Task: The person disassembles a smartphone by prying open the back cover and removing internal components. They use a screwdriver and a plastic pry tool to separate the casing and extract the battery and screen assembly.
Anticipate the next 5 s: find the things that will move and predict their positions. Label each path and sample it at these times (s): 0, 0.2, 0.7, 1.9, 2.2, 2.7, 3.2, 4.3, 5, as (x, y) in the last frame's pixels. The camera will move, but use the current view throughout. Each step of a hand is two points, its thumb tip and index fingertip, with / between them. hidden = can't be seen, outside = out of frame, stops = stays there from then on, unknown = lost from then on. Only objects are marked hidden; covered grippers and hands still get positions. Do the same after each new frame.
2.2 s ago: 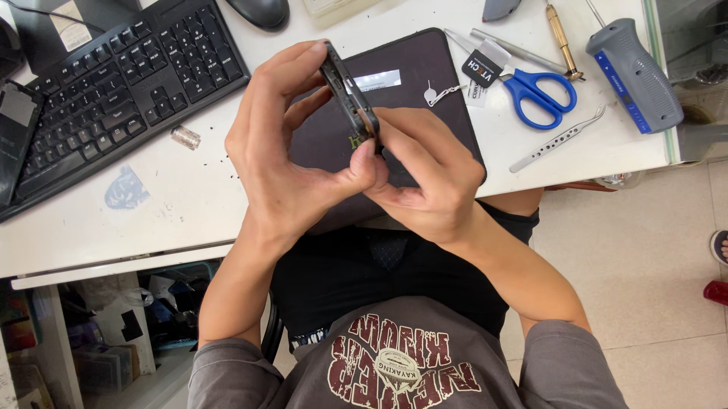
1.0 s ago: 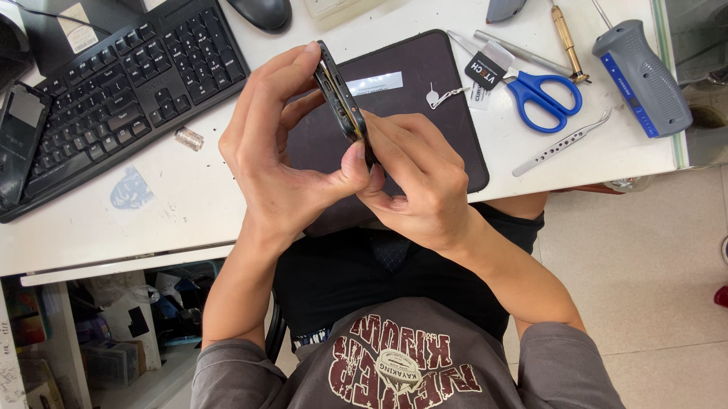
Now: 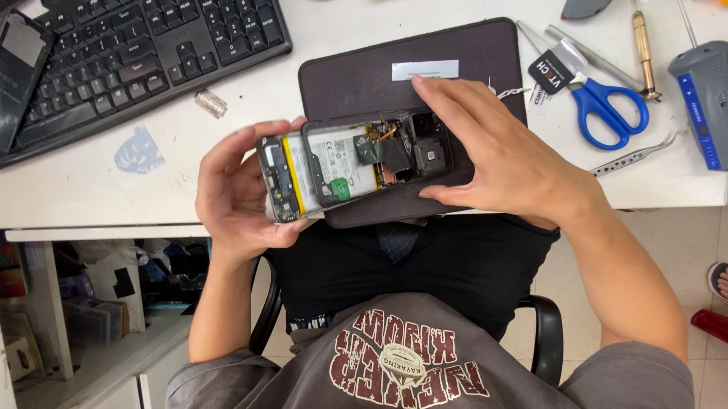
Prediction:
black phone back frame: (378, 157) (372, 161) (385, 162) (395, 214) (415, 222) (416, 222) (412, 228) (409, 188) (401, 203)
left hand: (308, 216)/(252, 131) (301, 222)/(237, 140) (289, 221)/(248, 142) (385, 246)/(373, 219) (411, 244)/(404, 215) (402, 240)/(401, 222) (386, 269)/(391, 233) (361, 179)/(360, 155) (390, 149)/(386, 141)
right hand: (428, 201)/(414, 81) (425, 197)/(410, 81) (438, 191)/(436, 96) (454, 226)/(473, 243) (449, 234)/(467, 262) (442, 236)/(464, 249) (464, 235)/(475, 299) (459, 197)/(459, 191) (439, 237)/(449, 158)

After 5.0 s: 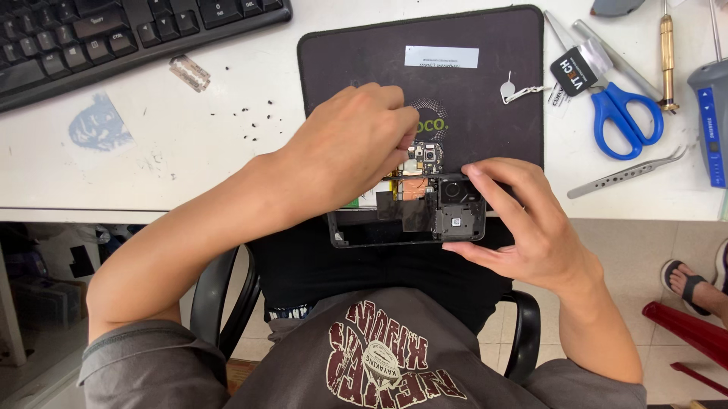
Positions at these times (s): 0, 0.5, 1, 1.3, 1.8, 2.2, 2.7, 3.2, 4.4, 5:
black phone back frame: (409, 210) (408, 210) (417, 210) (432, 221) (467, 171) (457, 146) (456, 142) (452, 151) (475, 147) (479, 140)
left hand: (400, 150)/(396, 142) (404, 146)/(389, 140) (414, 165)/(406, 143) (393, 221)/(387, 177) (427, 185)/(430, 160) (421, 188)/(426, 163) (444, 197)/(445, 176) (444, 199)/(449, 175) (471, 197)/(472, 183) (480, 186)/(484, 173)
right hand: (446, 245)/(468, 167) (447, 244)/(466, 168) (448, 245)/(479, 187) (457, 253)/(506, 227) (502, 169)/(548, 153) (493, 188)/(506, 179) (495, 186)/(500, 178) (496, 190)/(498, 185) (504, 206)/(496, 187) (500, 198)/(501, 185)

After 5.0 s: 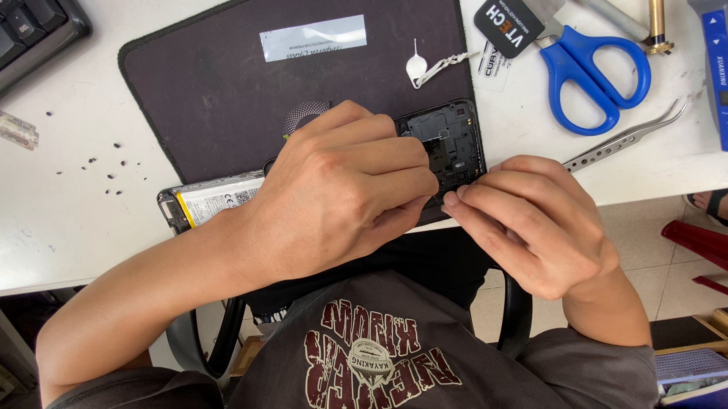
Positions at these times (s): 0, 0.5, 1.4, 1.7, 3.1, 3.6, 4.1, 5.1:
smartphone body with exposed circuit board: (233, 200) (233, 200) (233, 200) (233, 200) (233, 200) (233, 200) (296, 206) (333, 259)
black phone back frame: (412, 139) (420, 130) (393, 136) (404, 136) (157, 369) hidden hidden outside
white phone battery with yellow edges and green tab: (222, 202) (222, 202) (222, 202) (222, 202) (222, 202) (222, 202) (292, 209) (333, 289)
tiny black phone bracket: hidden hidden hidden (568, 148) hidden outside stops
left hand: (421, 204)/(421, 191) (429, 198)/(426, 188) (410, 214)/(425, 186) (415, 216)/(428, 188) outside outside (275, 265)/(246, 179) (327, 325)/(346, 236)
right hand: (454, 206)/(451, 196) (443, 214)/(458, 189) (512, 155)/(514, 146) (554, 145)/(552, 146) (423, 181)/(359, 64) unknown

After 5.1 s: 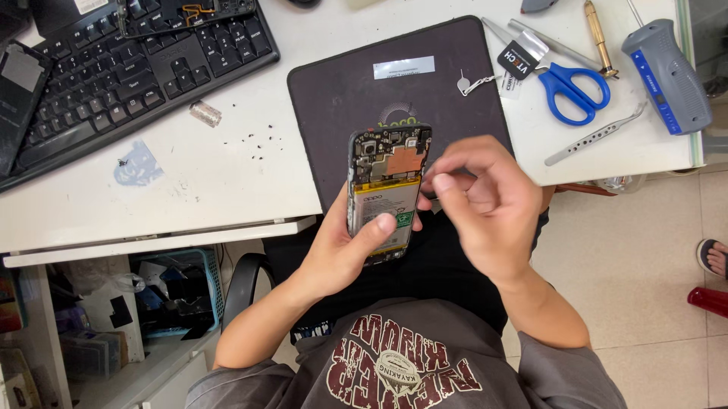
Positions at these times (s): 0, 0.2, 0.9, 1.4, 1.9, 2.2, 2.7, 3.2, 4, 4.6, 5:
smartphone body with exposed circuit board: (387, 195) (396, 204) (399, 206) (396, 207) (361, 192) (364, 191) (352, 194) (356, 193) (348, 205) (354, 246) (355, 263)
white phone battery with yellow edges and green tab: (384, 218) (394, 225) (397, 225) (396, 225) (368, 211) (373, 209) (362, 215) (366, 214) (357, 224) (361, 265) (362, 281)
left hand: (386, 219)/(399, 176) (365, 226)/(392, 173) (374, 259)/(392, 192) (366, 253)/(395, 184) (310, 222)/(371, 168) (331, 245)/(368, 169) (308, 227)/(369, 171) (306, 218)/(377, 176) (305, 196)/(380, 179) (308, 230)/(386, 225) (311, 250)/(385, 243)
right hand: (438, 181)/(442, 153) (432, 189)/(412, 151) (429, 190)/(398, 184) (426, 181)/(397, 174) (392, 221)/(399, 205) (391, 211)/(394, 203) (408, 209)/(417, 201) (375, 231)/(405, 198) (399, 214)/(408, 216) (395, 265)/(407, 271) (395, 285)/(408, 290)

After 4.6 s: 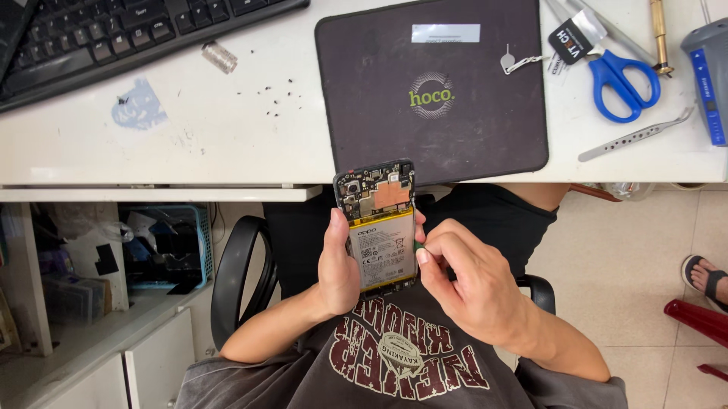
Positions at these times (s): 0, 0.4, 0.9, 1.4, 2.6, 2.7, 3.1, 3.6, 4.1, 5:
smartphone body with exposed circuit board: (379, 227) (376, 246) (392, 303) (390, 301) (389, 300) (389, 300) (387, 301) (386, 300) (389, 297) (397, 301)
white phone battery with yellow edges and green tab: (383, 249) (381, 265) (391, 317) (390, 316) (389, 317) (390, 318) (390, 319) (388, 321) (387, 329) (413, 328)
left hand: (331, 205)/(413, 208) (330, 227)/(407, 227) (364, 278)/(411, 295) (361, 277)/(413, 291) (356, 278)/(412, 292) (355, 279)/(411, 293) (354, 280)/(411, 294) (353, 280)/(411, 294) (357, 277)/(409, 278) (395, 319)/(411, 276)
right hand: (419, 252)/(432, 259) (415, 272)/(429, 279) (415, 326)/(422, 331) (415, 326)/(424, 332) (414, 331)/(424, 334) (414, 332)/(424, 334) (414, 333)/(423, 336) (414, 337)/(423, 341) (410, 361)/(424, 363) (410, 321)/(405, 314)

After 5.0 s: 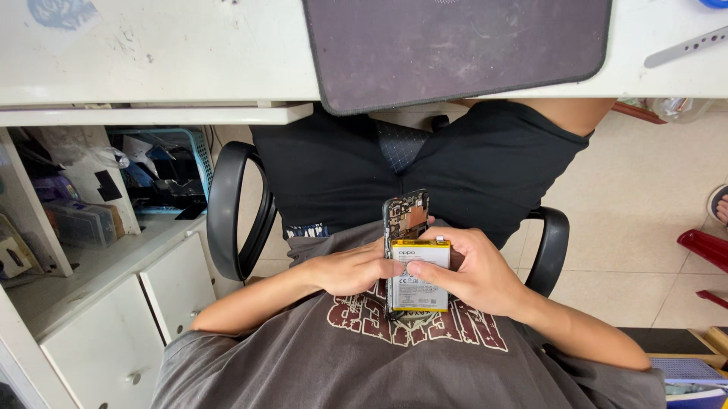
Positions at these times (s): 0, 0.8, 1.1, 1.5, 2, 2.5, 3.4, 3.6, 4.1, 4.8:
smartphone body with exposed circuit board: (403, 248) (405, 253) (407, 255) (405, 256) (403, 256) (387, 256) (389, 242) (383, 240) (381, 233) (382, 243)
white phone battery with yellow edges and green tab: (420, 277) (421, 283) (423, 285) (423, 286) (427, 290) (442, 296) (455, 262) (463, 263) (459, 246) (462, 251)
left hand: (400, 267)/(419, 221) (397, 272)/(421, 219) (397, 276)/(427, 223) (392, 282)/(430, 233) (392, 284)/(428, 233) (379, 271)/(420, 225) (372, 271)/(413, 208) (370, 270)/(410, 208) (387, 267)/(409, 204) (387, 278)/(412, 231)
right hand: (416, 270)/(411, 263) (401, 264)/(398, 264) (420, 274)/(417, 276) (404, 264)/(402, 271) (412, 269)/(411, 273) (435, 270)/(429, 265) (432, 270)/(433, 241) (448, 271)/(449, 245) (435, 267)/(442, 236) (437, 271)/(446, 248)

